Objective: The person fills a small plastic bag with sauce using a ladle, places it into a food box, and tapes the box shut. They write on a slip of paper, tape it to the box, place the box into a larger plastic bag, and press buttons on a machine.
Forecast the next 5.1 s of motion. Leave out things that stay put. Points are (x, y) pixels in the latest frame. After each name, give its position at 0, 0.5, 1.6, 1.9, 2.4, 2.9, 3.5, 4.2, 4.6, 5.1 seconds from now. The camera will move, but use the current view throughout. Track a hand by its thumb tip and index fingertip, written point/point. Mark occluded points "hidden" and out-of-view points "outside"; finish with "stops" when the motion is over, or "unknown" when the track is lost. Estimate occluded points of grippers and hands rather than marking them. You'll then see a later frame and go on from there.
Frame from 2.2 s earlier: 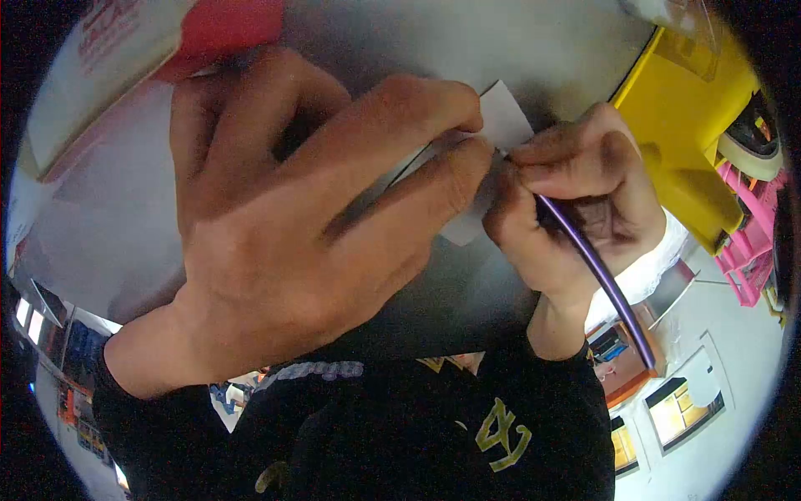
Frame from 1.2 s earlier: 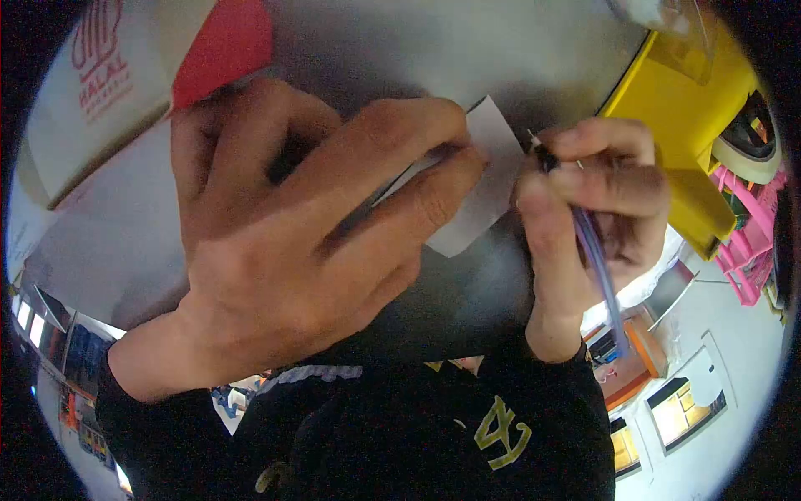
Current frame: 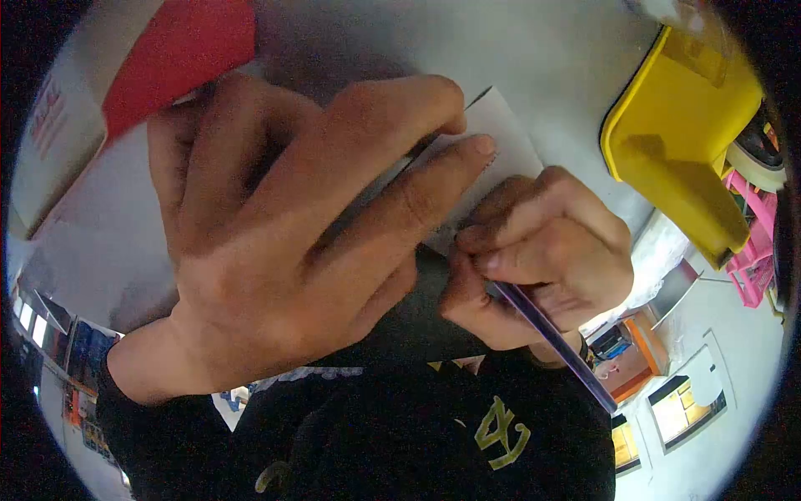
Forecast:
purple pen: (541, 322) (538, 325) (538, 325) (553, 316) (546, 322) (548, 317) (553, 318) (564, 303) (574, 297) (566, 290)
left hand: (381, 207)/(465, 142) (383, 207)/(466, 141) (384, 210)/(482, 141) (387, 211)/(483, 146) (394, 213)/(492, 142) (381, 209)/(481, 137) (383, 200)/(482, 131) (374, 198)/(472, 126) (381, 195)/(481, 124) (368, 194)/(472, 124)
right hand: (443, 252)/(488, 261) (447, 247)/(495, 255) (468, 228)/(507, 251) (481, 272)/(528, 261) (456, 278)/(508, 272) (460, 258)/(506, 262) (479, 241)/(508, 252) (487, 226)/(518, 231) (499, 214)/(527, 217) (496, 207)/(529, 203)

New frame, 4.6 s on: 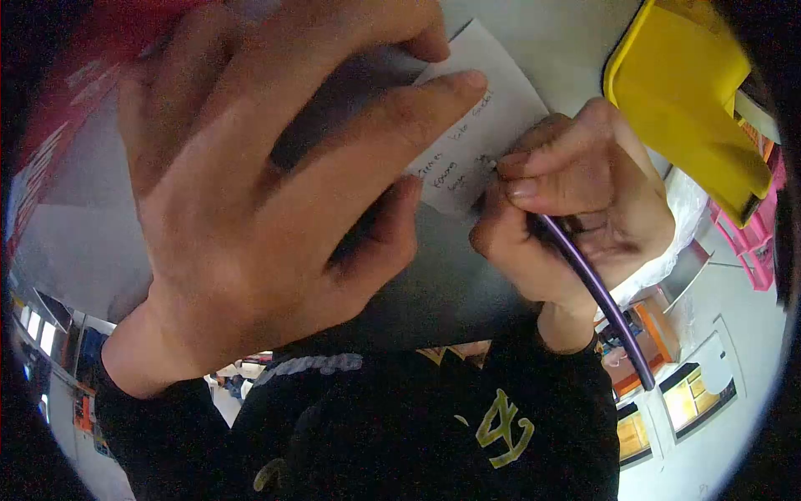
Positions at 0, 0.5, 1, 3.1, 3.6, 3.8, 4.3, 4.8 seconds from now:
purple pen: (586, 271) (577, 262) (576, 267) (621, 241) (613, 239) (624, 234) (590, 272) (582, 281)
white slip of paper: (477, 125) (469, 123) (474, 124) hidden hidden hidden (502, 139) (487, 151)
right hand: (496, 182)/(527, 180) (493, 174)/(527, 163) (503, 172)/(536, 176) (548, 143)/(581, 170) (544, 136)/(583, 166) (551, 151)/(595, 170) (506, 219)/(548, 217) (483, 226)/(534, 228)

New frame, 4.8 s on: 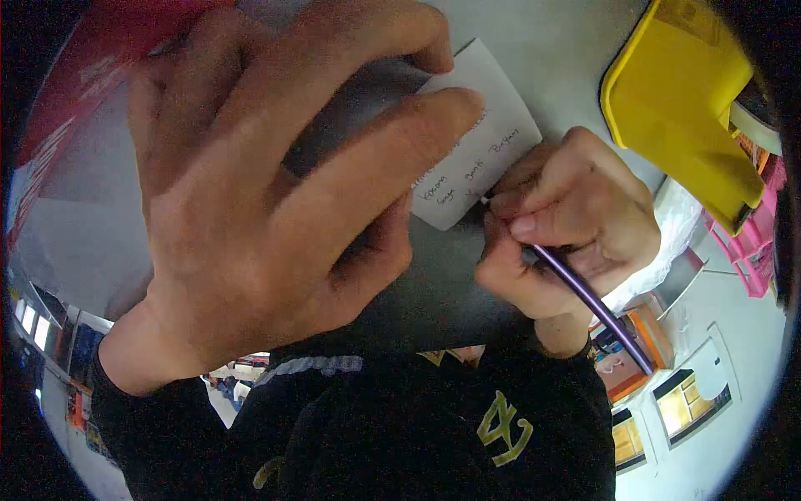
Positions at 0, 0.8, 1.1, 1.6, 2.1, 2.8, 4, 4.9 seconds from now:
purple pen: (576, 282) (551, 293) (580, 286) (639, 189) (649, 166) stops
white slip of paper: (476, 142) (442, 148) (435, 146) (379, 174) hidden hidden hidden hidden
left hand: (357, 178)/(463, 98) (315, 204)/(413, 114) (322, 208)/(419, 116) (321, 305)/(349, 281) unknown
right hand: (472, 224)/(525, 225) (480, 225)/(517, 235) (503, 265)/(545, 262) (724, 267)/(719, 221) (737, 251)/(711, 224) unknown

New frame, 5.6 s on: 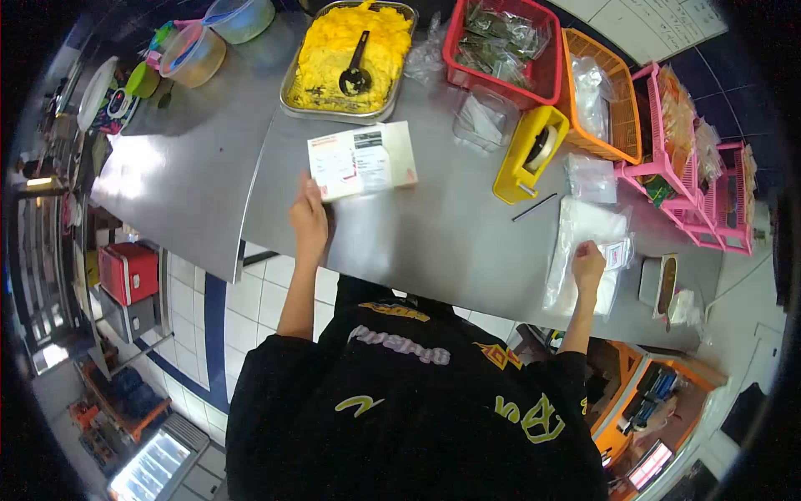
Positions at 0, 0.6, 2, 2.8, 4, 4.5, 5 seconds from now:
large clear plastic bag: (586, 257) (621, 374) (615, 462) (590, 437) (588, 449) (538, 463) (427, 448)
left hand: (314, 188)/(299, 174) (565, 291)/(573, 270) (631, 430)/(630, 433) (591, 438)/(598, 435) (592, 449)/(599, 444) (500, 472)/(522, 468) (418, 457)/(420, 450)
right hand: (580, 253)/(581, 248) (640, 406)/(641, 394) (609, 487)/(605, 488) (641, 465)/(641, 459) (642, 458)/(645, 455) (571, 466)/(572, 464) (444, 464)/(446, 461)

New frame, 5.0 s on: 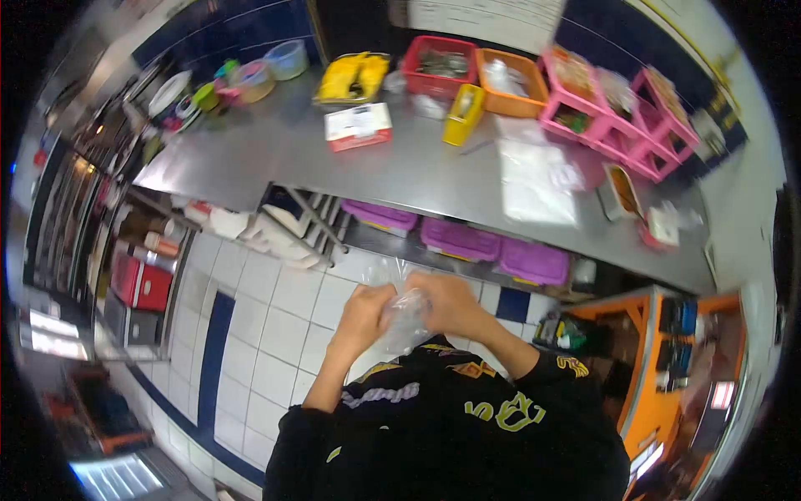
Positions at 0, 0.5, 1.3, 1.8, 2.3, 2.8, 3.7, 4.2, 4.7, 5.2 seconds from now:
white slip of paper: (343, 127) (343, 127) (349, 130) (365, 51) (354, 98) (345, 140) (366, 114) (379, 99) hidden hidden
white and red food box: (358, 127) (358, 127) (363, 132) (371, 51) (354, 151) (361, 140) (386, 141) (386, 149) stops
large clear plastic bag: (400, 311) (307, 260) (295, 138) (364, 167) (344, 148) (356, 135) (372, 152) stops
left hand: (389, 315)/(388, 285) (274, 269)/(271, 265) (280, 149)/(282, 114) (328, 156)/(333, 130) (302, 153)/(301, 119) (305, 121)/(311, 85) (397, 151)/(400, 112) (349, 103)/(340, 93) (483, 66)/(486, 56) (500, 79)/(502, 68)
right hand: (417, 307)/(416, 290) (335, 214)/(324, 214) (360, 143)/(343, 112) (375, 64)/(368, 21) (365, 159)/(327, 138) (374, 144)/(344, 126) (442, 86)/(431, 83) (500, 79)/(504, 74) (503, 80)/(509, 80) (507, 73)/(507, 75)

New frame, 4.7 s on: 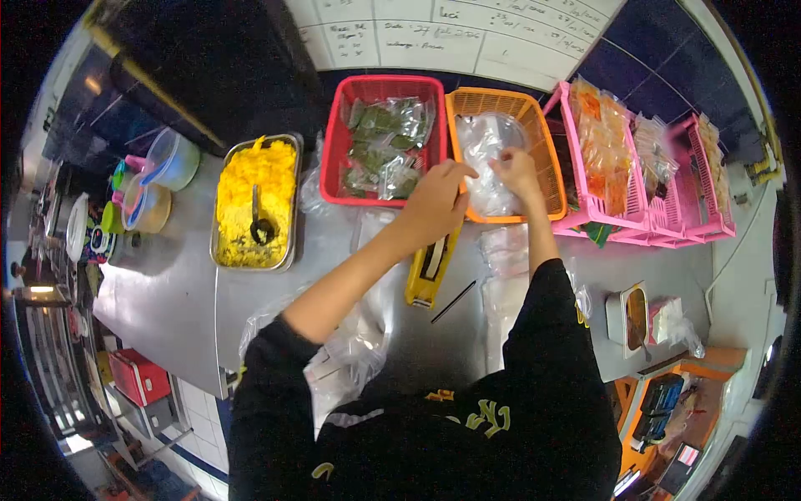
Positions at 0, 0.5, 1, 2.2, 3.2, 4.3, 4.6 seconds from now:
white and red food box: (340, 363) (340, 363) (340, 363) (340, 363) (271, 374) (300, 345) (300, 345)
large clear plastic bag: (328, 351) (328, 351) (328, 351) (282, 379) (290, 351) (318, 339) (318, 333)
wrapped plastic spoon: hidden (500, 159) (535, 176) hidden hidden hidden hidden
left hand: (466, 201)/(473, 176) (490, 177)/(495, 153) (493, 165)/(486, 155) (203, 433)/(192, 426) (198, 422)/(179, 398) (320, 336)/(283, 310) (313, 317)/(311, 302)
right hand: (493, 162)/(501, 156) (502, 156)/(501, 157) (621, 156)/(612, 154) (276, 365)/(271, 356) (315, 382)/(280, 342) (279, 433)/(269, 425) (289, 428)/(262, 412)

